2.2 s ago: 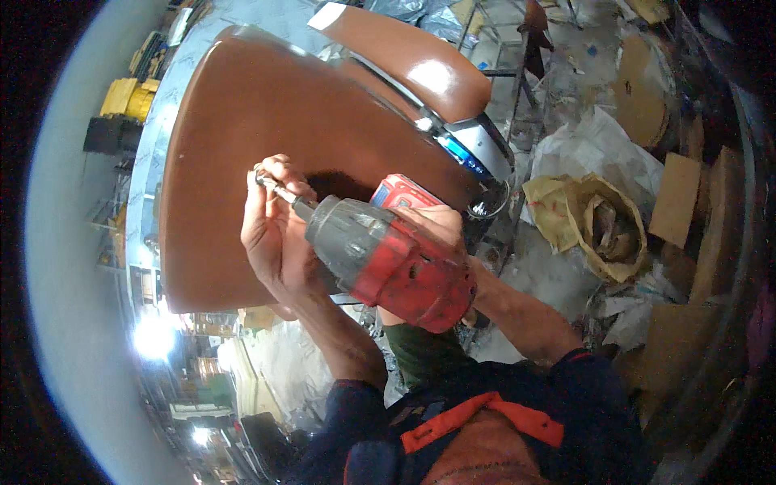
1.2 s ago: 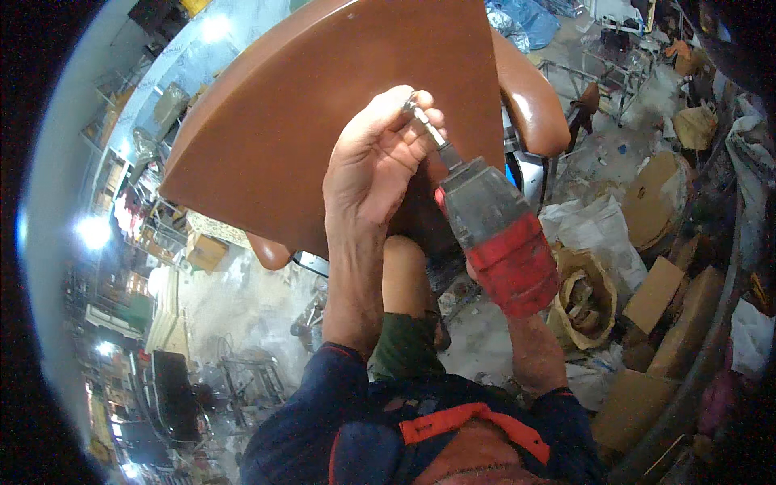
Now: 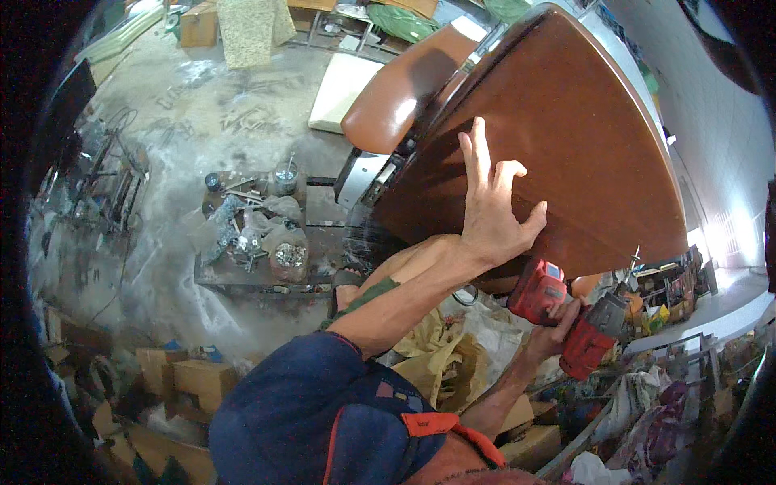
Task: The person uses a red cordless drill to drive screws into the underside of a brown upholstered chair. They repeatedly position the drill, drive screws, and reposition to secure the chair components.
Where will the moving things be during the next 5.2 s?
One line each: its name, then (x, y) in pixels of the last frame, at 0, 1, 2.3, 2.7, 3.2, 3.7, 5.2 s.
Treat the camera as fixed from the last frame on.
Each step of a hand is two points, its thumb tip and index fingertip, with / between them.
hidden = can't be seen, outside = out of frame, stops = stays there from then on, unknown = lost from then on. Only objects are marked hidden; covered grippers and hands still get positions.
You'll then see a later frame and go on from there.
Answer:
red cordless drill: (588, 330) (547, 316) (575, 317) (562, 315) (565, 297) (554, 297) (558, 305)
screw with chrome washer: (637, 258) (596, 223) (637, 240) (638, 244) (630, 245) (623, 244) (629, 239)
left hand: (538, 204)/(524, 170) (673, 223)/(683, 221) (696, 239)/(701, 234) (654, 232)/(647, 249) (640, 243)/(631, 248) (636, 253)/(626, 251) (635, 247)/(637, 254)
right hand: (567, 304)/(570, 298) (531, 294)/(549, 289) (563, 324)/(588, 305) (554, 310)/(575, 298) (546, 292)/(566, 290) (533, 289)/(555, 287) (534, 303)/(558, 296)

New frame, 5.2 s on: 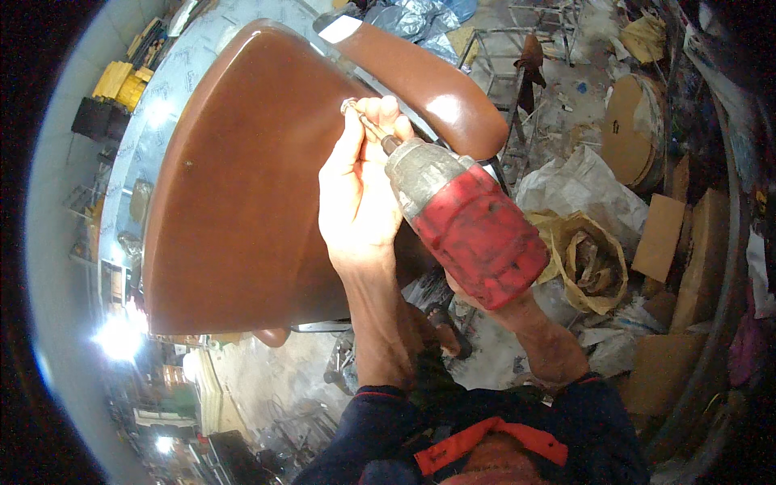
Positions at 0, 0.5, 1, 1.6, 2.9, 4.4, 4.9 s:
red cordless drill: (466, 221) (481, 201) (485, 198) (490, 200) (488, 198) (472, 188) (486, 186)
left hand: (341, 119)/(357, 109) (341, 114)/(364, 101) (339, 112)/(363, 102) (339, 111)/(363, 100) (344, 115)/(364, 101) (335, 169)/(359, 137) (294, 86)/(311, 39)
right hand: (441, 264)/(437, 235) (450, 263)/(465, 206) (458, 247)/(452, 205) (460, 268)/(473, 207) (439, 288)/(463, 205) (443, 240)/(461, 213) (462, 251)/(480, 199)

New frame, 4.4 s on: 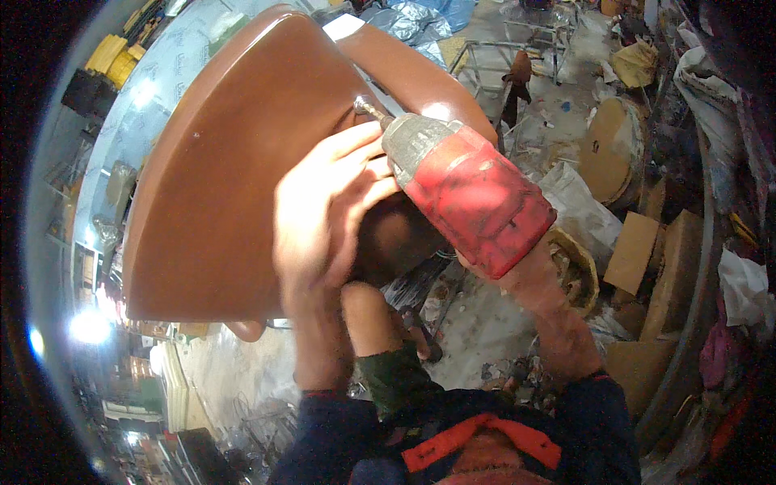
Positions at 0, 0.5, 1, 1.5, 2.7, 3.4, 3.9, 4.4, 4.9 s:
red cordless drill: (468, 192) (476, 192) (481, 193) (481, 197) (488, 193) (494, 191) (495, 191) (494, 193) (484, 186)
left hand: (345, 161)/(368, 133) (318, 74)/(337, 32) (319, 69)/(334, 46) (319, 65)/(332, 48) (349, 108)/(371, 101) (352, 108)/(374, 100) (351, 109)/(374, 101) (350, 121)/(383, 104) (250, 135)/(269, 70)
right hand: (437, 238)/(456, 214) (448, 252)/(471, 203) (457, 250)/(457, 200) (460, 250)/(457, 205) (464, 227)/(443, 200) (470, 225)/(444, 202) (468, 227)/(445, 205) (467, 239)/(468, 197) (450, 256)/(478, 192)

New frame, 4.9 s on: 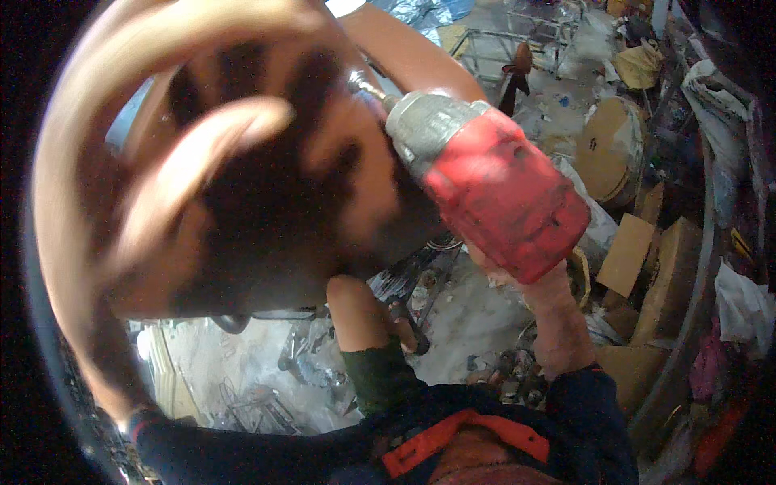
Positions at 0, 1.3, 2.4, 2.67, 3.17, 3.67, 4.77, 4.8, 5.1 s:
red cordless drill: (490, 184) (489, 180) (456, 196) (464, 194) (489, 188) (501, 181) (500, 175) (500, 170) (504, 167)
left hand: (221, 123)/(248, 41) (316, 64)/(365, 78) (310, 67)/(363, 63) (318, 60)/(364, 54) (335, 71)/(369, 59) (343, 84)/(371, 68) (356, 96)/(372, 81) stops
right hand: (448, 257)/(483, 191) (453, 231)/(473, 203) (442, 244)/(459, 204) (440, 246)/(459, 202) (443, 245)/(466, 197) (455, 242)/(485, 189) (470, 226)/(494, 176) (472, 225)/(492, 176) (480, 209)/(468, 180)

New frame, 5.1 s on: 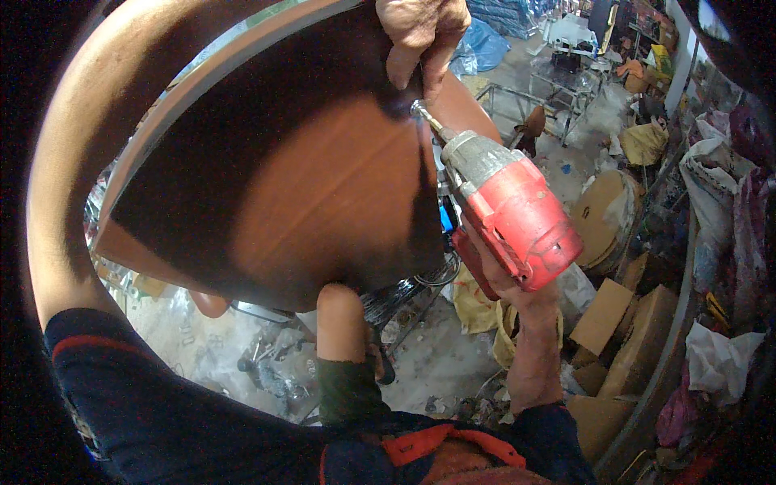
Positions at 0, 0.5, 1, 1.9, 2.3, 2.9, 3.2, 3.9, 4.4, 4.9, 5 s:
red cordless drill: (512, 210) (513, 206) (514, 203) (507, 205) (583, 215) (505, 333) (531, 355) (543, 359) (541, 365) (514, 360) (490, 359)
screw with chrome washer: (417, 108) (418, 107) (417, 108) (424, 109) (402, 92) stops
left hand: (419, 119)/(427, 109) (425, 122)/(430, 112) (429, 129)/(430, 118) (432, 129)/(428, 115) (174, 363)/(187, 322) (351, 418)/(351, 418) (314, 409)/(314, 412) (324, 365)/(323, 362) (317, 359)/(313, 354) (259, 362)/(258, 360) (255, 353)/(253, 356)
right hand: (482, 244)/(480, 214) (490, 244)/(486, 212) (487, 238)/(479, 213) (475, 235)/(491, 211) (524, 232)/(528, 204) (485, 333)/(486, 330) (520, 343)/(510, 344) (541, 338)/(537, 355) (528, 355)/(528, 354) (484, 357)/(503, 344) (458, 364)/(477, 345)

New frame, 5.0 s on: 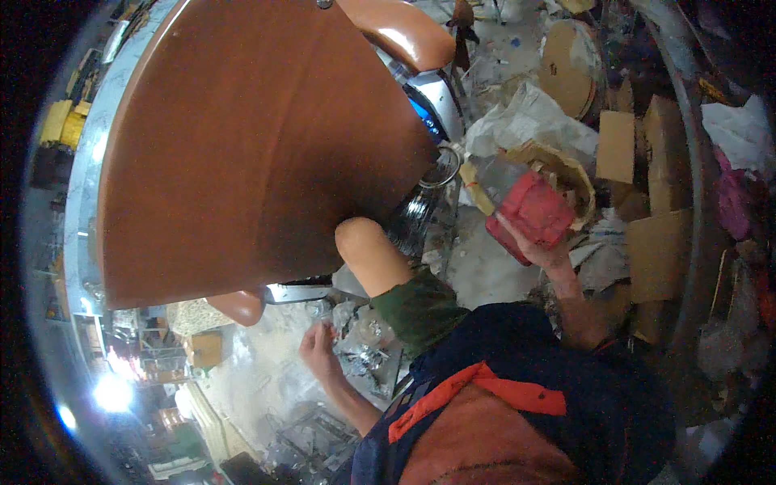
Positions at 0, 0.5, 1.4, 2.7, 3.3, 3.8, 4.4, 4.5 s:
red cordless drill: (525, 206) (462, 273) (513, 254) (436, 210) (430, 197) (429, 194) (434, 190) (436, 189)
screw with chrome washer: hidden (392, 209) (432, 186) (384, 113) (384, 99) (379, 98) (379, 89) (379, 89)
left hand: (324, 326)/(324, 330) (381, 209)/(384, 206) (421, 184)/(429, 185) (368, 116)/(387, 110) (371, 103)/(392, 95) (365, 102)/(383, 97) (368, 97)/(382, 86) (369, 97)/(383, 86)
right hand: (501, 223)/(508, 200) (459, 286)/(458, 264) (527, 234)/(510, 231) (428, 224)/(429, 203) (423, 215)/(423, 199) (425, 205)/(425, 191) (427, 196)/(428, 186) (429, 194)/(430, 184)

